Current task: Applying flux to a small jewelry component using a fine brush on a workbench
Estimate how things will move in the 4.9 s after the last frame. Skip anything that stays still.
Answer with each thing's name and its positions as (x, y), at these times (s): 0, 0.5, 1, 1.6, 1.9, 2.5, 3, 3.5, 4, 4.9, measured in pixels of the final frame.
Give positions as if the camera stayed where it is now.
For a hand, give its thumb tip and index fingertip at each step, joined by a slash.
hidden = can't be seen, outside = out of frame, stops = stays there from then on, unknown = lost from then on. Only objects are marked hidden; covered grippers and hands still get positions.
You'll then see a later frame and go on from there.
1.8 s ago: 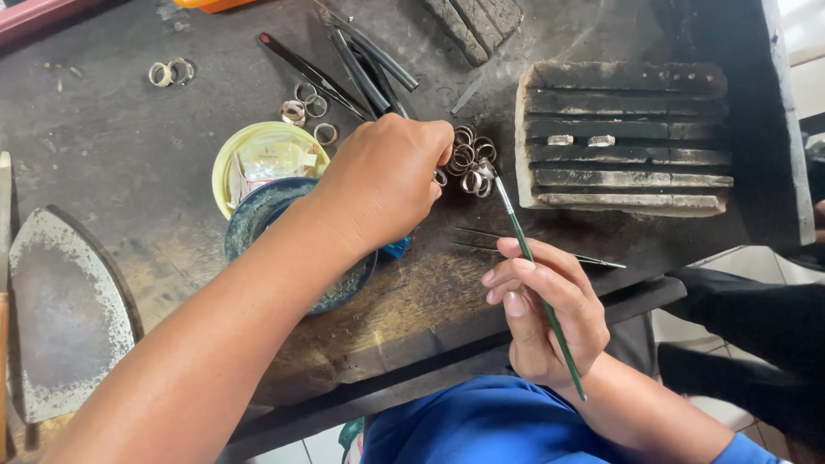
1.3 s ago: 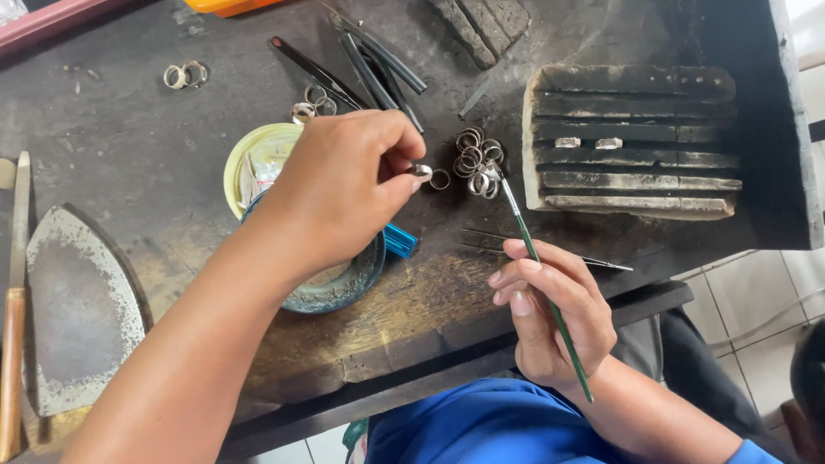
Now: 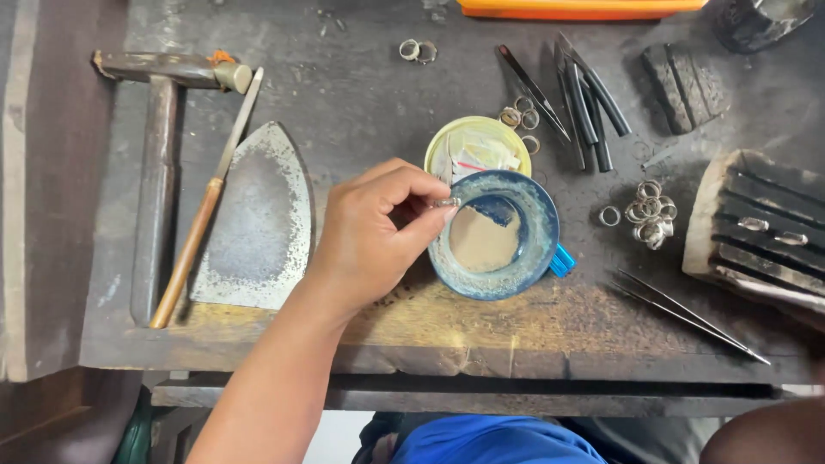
thin green-handled brush: (676, 249) (683, 248) (627, 143) (603, 157) (601, 157) (603, 155) (596, 159) (611, 156) (679, 211) (686, 216)
silver ring: (447, 202) (450, 208) (440, 194) (435, 187) (436, 193) (445, 201) (443, 207) (445, 209) (470, 228) (471, 223)
left hand: (448, 209)/(448, 206) (447, 207)/(453, 205) (435, 196)/(444, 190) (428, 190)/(436, 183) (418, 193)/(438, 183) (434, 199)/(448, 189) (440, 203)/(452, 189) (444, 206)/(458, 183) (459, 219)/(473, 211) (458, 213)/(470, 208)
right hand: (761, 308)/(760, 288) (602, 237)/(601, 234) (561, 170)/(557, 168) (539, 176)/(538, 176) (537, 176)/(537, 177) (542, 175)/(543, 175) (536, 175)/(539, 176) (552, 172)/(555, 172) (612, 217)/(609, 212) (634, 211)/(628, 213)

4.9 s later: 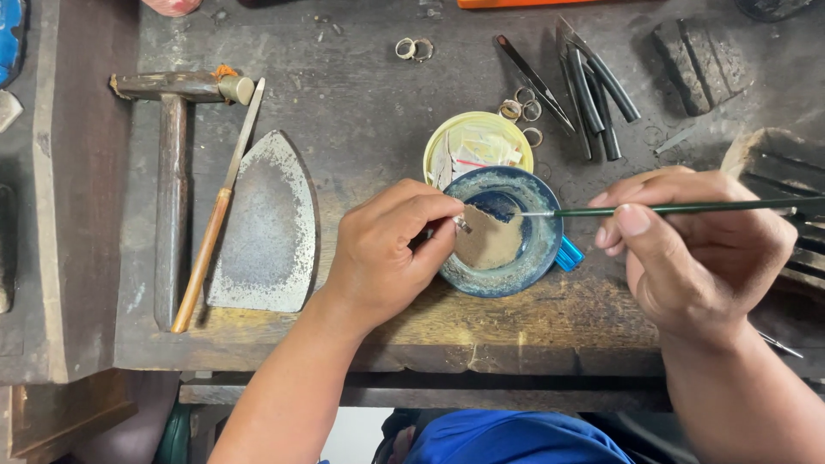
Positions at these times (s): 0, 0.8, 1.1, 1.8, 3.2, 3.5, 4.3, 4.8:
thin green-handled brush: (683, 208) (739, 167) (697, 190) outside outside outside outside outside
silver ring: (460, 223) (425, 172) (415, 172) (416, 174) (657, 253) (651, 202) (642, 188) (639, 192)
left hand: (448, 214)/(458, 208) (423, 180)/(418, 178) (409, 177)/(409, 168) (412, 172)/(411, 163) (648, 248)/(662, 240) (637, 201)/(645, 194) (632, 201)/(636, 197) (634, 206)/(627, 205)
right hand: (627, 204)/(623, 206) (740, 163)/(752, 166) (689, 192)/(701, 194) outside outside outside outside outside

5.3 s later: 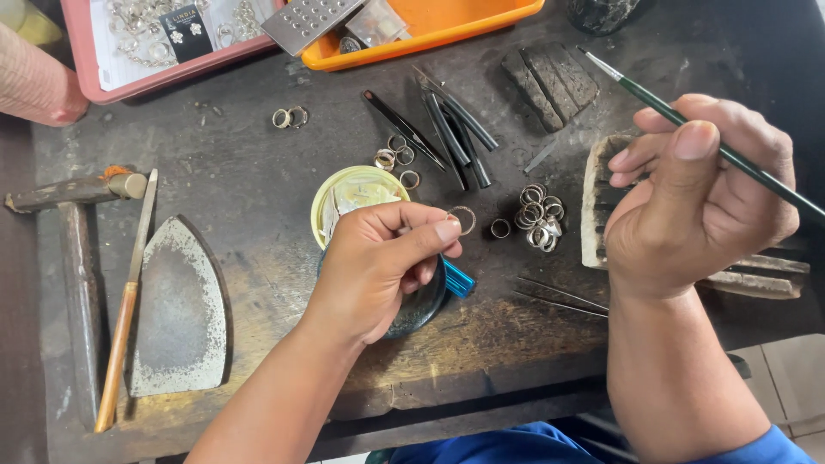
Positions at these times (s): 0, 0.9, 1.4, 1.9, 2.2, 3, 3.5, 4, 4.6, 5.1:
thin green-handled brush: (706, 139) (705, 143) (724, 151) (726, 149) (720, 149) (676, 112) (667, 105) (686, 133) (697, 141) (696, 141)
silver ring: (460, 220) (481, 261) (521, 291) (504, 266) (456, 220) (314, 177) (295, 200) stops
wide silver ring: hidden hidden hidden (508, 201) (508, 201) (508, 201) (508, 201) (508, 201) (510, 198) (488, 188)
left hand: (454, 226)/(454, 232) (470, 258)/(477, 256) (513, 281)/(523, 273) (499, 255)/(480, 271) (451, 216)/(444, 223) (293, 174)/(306, 180) (266, 197)/(287, 204) (312, 180)/(322, 174) (490, 194)/(477, 198) (472, 198)/(469, 210)
right hand: (703, 126)/(696, 117) (703, 128)/(692, 118) (708, 127)/(693, 117) (710, 127)/(693, 112) (704, 126)/(691, 114) (698, 133)/(676, 102) (685, 136)/(649, 128) (688, 125)/(676, 114) (692, 123)/(681, 118) (693, 123)/(682, 117)

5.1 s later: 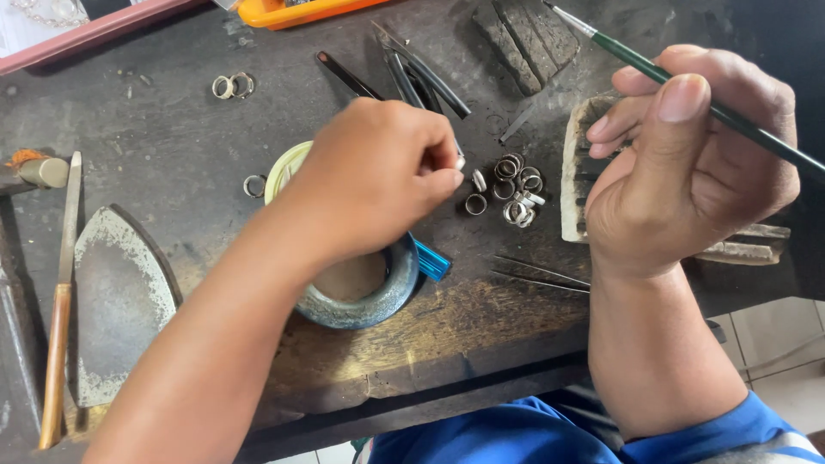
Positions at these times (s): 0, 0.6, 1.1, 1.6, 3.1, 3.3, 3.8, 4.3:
thin green-handled brush: (696, 99) (502, 164) (423, 209) (461, 286) (395, 182) (395, 183) (400, 181) (424, 168)
wide silver ring: (459, 162) (217, 224) (216, 231) (246, 247) (250, 235) (252, 235) (261, 237) (274, 243)
left hand: (441, 174)/(438, 188) (219, 230)/(211, 199) (218, 238)/(219, 208) (243, 239)/(257, 228) (245, 234)/(250, 221) (247, 234)/(252, 221) (257, 238)/(260, 226) (272, 248)/(273, 236)
right hand: (695, 77)/(679, 71) (445, 198)/(445, 207) (390, 239)/(394, 244) (417, 295)/(417, 283) (349, 203)/(354, 205) (349, 204)/(354, 207) (357, 199)/(362, 203) (380, 182)/(389, 189)

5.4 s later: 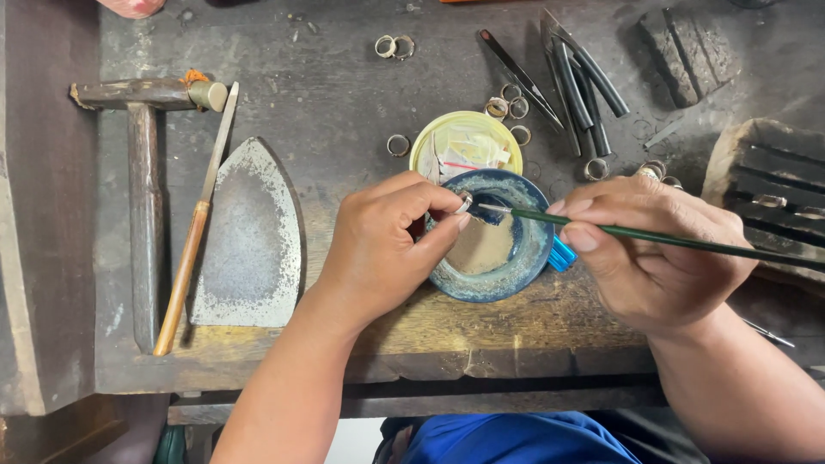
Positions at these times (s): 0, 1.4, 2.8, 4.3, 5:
thin green-handled brush: (657, 238) (648, 245) (645, 160) (658, 222) (657, 224)
right hand: (570, 222)/(579, 218) (569, 224)/(574, 222) (565, 190)/(572, 197) (581, 222)/(587, 211) (583, 218)/(588, 214)

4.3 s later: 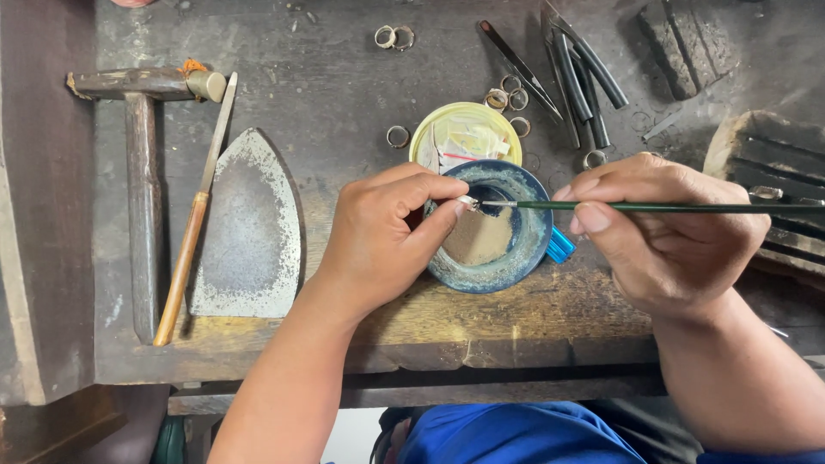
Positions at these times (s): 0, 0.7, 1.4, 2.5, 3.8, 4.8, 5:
thin green-handled brush: (657, 208) (657, 209) (625, 151) (658, 205) (611, 186) (642, 153) (637, 150)
right hand: (582, 207)/(588, 197) (583, 203)/(588, 200) (558, 170)/(561, 179) (582, 206)/(590, 197) (554, 211)/(557, 214) (570, 174)/(571, 186) (572, 171)/(570, 182)

